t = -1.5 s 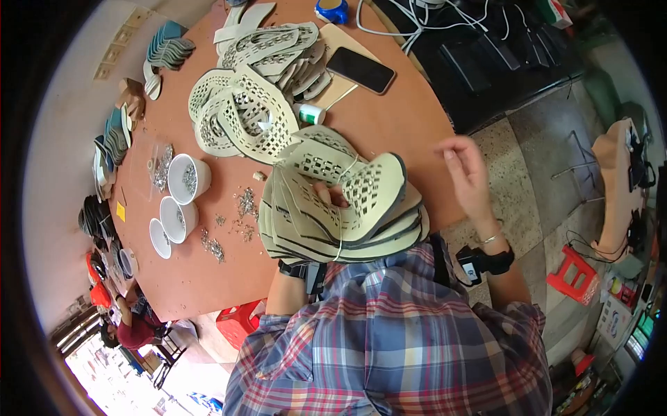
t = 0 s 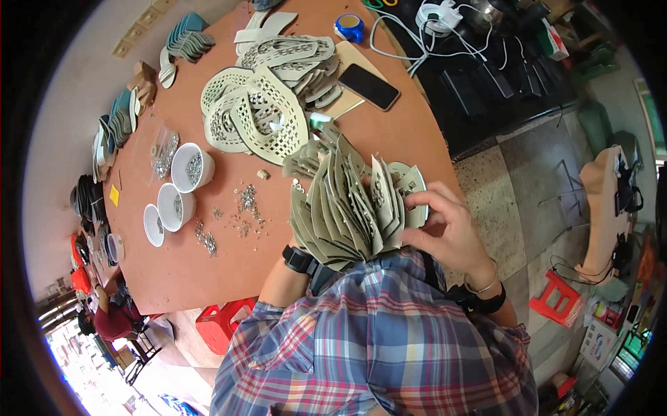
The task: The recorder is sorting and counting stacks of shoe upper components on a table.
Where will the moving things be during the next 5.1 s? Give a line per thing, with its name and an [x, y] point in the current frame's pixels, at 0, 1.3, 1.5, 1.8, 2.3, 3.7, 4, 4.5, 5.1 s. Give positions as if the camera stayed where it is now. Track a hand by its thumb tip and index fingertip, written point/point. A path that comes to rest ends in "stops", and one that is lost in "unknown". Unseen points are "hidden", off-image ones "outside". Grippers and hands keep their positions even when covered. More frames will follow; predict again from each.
tied bundle of beige shoe uppers: [349, 203] [352, 210] [353, 207] [358, 222] [367, 223] [362, 230] stops
left hand: [347, 178]/[377, 174] [335, 180]/[369, 178] [351, 177]/[389, 175] [354, 184]/[401, 198] [358, 187]/[384, 202] [342, 197]/[376, 195] [329, 197]/[377, 189] [308, 206]/[348, 194] [359, 230]/[354, 200]
right hand: [402, 233]/[406, 205] [415, 211]/[418, 207] [428, 211]/[429, 213] [427, 208]/[444, 191] [428, 220]/[421, 207] [394, 247]/[398, 226] [398, 234]/[393, 222] [402, 229]/[407, 223] [379, 246]/[376, 220]

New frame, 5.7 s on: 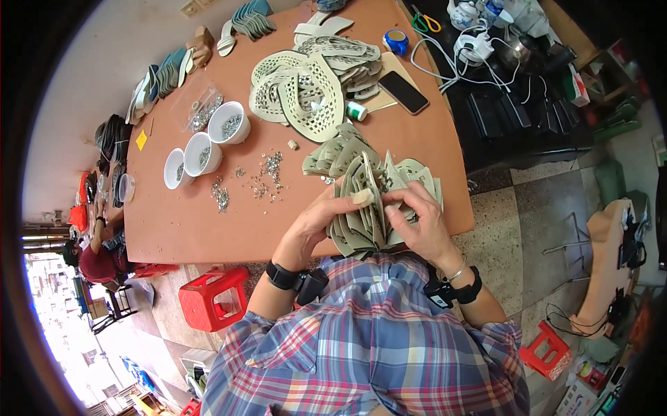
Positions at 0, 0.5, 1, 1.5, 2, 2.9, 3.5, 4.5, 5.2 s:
tied bundle of beige shoe uppers: [367, 190] [374, 194] [375, 196] [375, 194] [377, 191] [379, 193] [385, 192] [385, 187] [386, 185]
left hand: [362, 196]/[371, 174] [369, 196]/[380, 173] [368, 197]/[385, 174] [364, 192]/[381, 170] [366, 184]/[386, 169] [356, 179]/[378, 167] [361, 185]/[387, 166] [356, 177]/[390, 167] [381, 216]/[388, 165]
right hand: [394, 206]/[391, 201] [420, 185]/[435, 165] [403, 209]/[403, 182] [411, 203]/[415, 186] [402, 211]/[401, 185] [401, 212]/[404, 201] [404, 207]/[407, 182] [403, 195]/[404, 182] [400, 224]/[408, 196]

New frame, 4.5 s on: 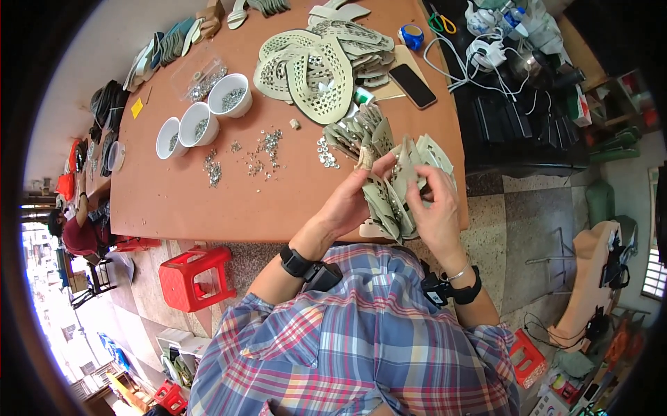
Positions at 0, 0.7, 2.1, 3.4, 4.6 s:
tied bundle of beige shoe uppers: [391, 175] [393, 172] [391, 170] [392, 176] [351, 47]
left hand: [363, 161]/[396, 156] [388, 203]/[395, 154] [387, 177]/[402, 153] [330, 172]/[342, 171] [271, 36]/[298, 19]
right hand: [408, 185]/[411, 172] [403, 214]/[412, 187] [407, 206]/[412, 183] [414, 195]/[422, 175] [426, 178]/[436, 167]

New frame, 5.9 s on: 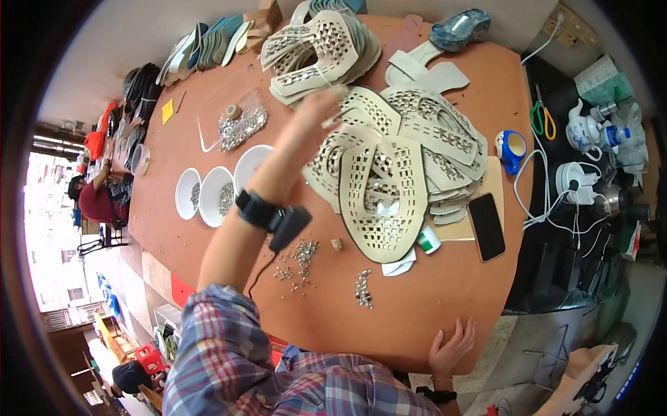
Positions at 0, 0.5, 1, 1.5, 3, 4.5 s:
cream shoe upper with dark edge: [382, 196] [390, 194] [408, 237] [355, 196] [425, 146] [457, 345]
beige perforated shoe upper: [365, 111] [365, 111] [365, 111] [365, 111] [416, 76] [445, 350]
beige studded shoe upper: [331, 161] [331, 161] [331, 161] [331, 161] [347, 131] [408, 326]
left hand: [343, 89]/[346, 91] [354, 204]/[336, 193] [394, 225]/[407, 213] [302, 204]/[319, 201] [331, 158]/[338, 157] [384, 340]/[399, 324]
right hand: [443, 333]/[462, 320] [448, 329]/[464, 317] [473, 291]/[493, 265] [362, 179]/[366, 168] [430, 171]/[447, 114] [459, 360]/[470, 340]

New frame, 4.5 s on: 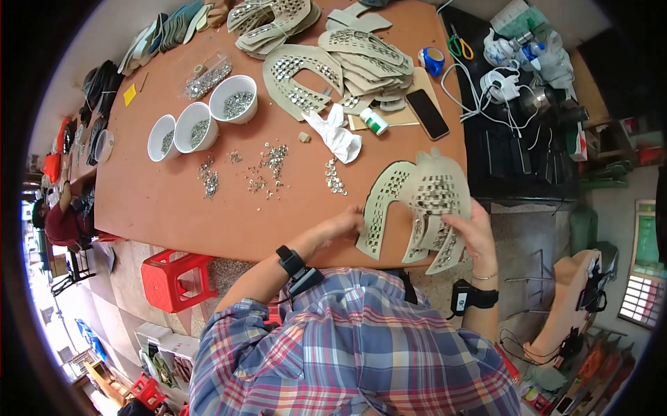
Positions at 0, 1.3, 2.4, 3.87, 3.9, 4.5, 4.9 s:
cream shoe upper with dark edge: [438, 203] [402, 194] [399, 203] stops
beige studded shoe upper: [386, 203] [375, 214] hidden hidden hidden hidden hidden
beige studded shoe upper: [299, 78] [299, 78] [299, 78] [306, 87] [306, 86] [291, 66] [277, 68]
left hand: [368, 232]/[377, 218] [389, 179]/[372, 172] [384, 200]/[371, 168] [288, 94]/[279, 98] [290, 90]/[286, 94] [281, 51]/[295, 48] [264, 48]/[282, 44]
right hand: [446, 217]/[448, 197] [407, 192]/[441, 175] [409, 207]/[441, 186] [356, 55]/[378, 59] [356, 56]/[380, 59] [353, 58]/[375, 67] [347, 63]/[357, 70]

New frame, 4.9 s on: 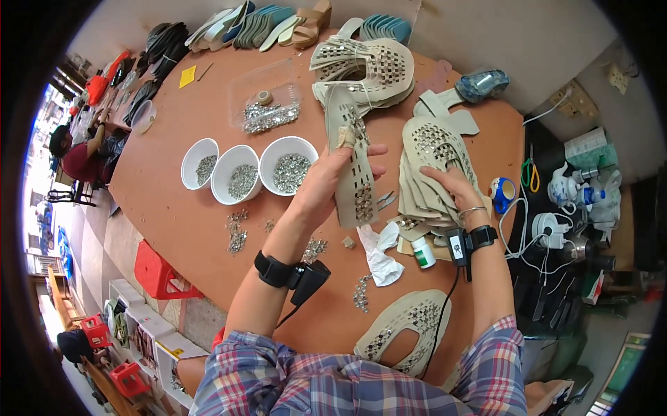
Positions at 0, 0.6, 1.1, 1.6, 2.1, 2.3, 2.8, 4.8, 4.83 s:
loose stack of beige shoe uppers: [436, 175] [526, 187] [446, 321] [449, 392] [421, 340] [409, 325] [411, 333] stops
beige studded shoe upper: [351, 158] [371, 175] [463, 284] [472, 362] [432, 332] [421, 315] [422, 320] hidden hidden
left hand: [348, 143]/[368, 138] [368, 172]/[390, 152] [436, 344]/[450, 275] [393, 374]/[442, 355] [396, 323]/[405, 313] [387, 316]/[394, 298] [397, 320]/[392, 278] [389, 341]/[388, 307] [389, 341]/[389, 307]
right hand: [423, 170]/[428, 176] [553, 213]/[529, 197] [422, 355]/[464, 310] [507, 392]/[507, 366] [437, 373]/[451, 344] [432, 347]/[453, 333] [438, 332]/[467, 311] [410, 359]/[439, 347] [412, 359]/[439, 347]

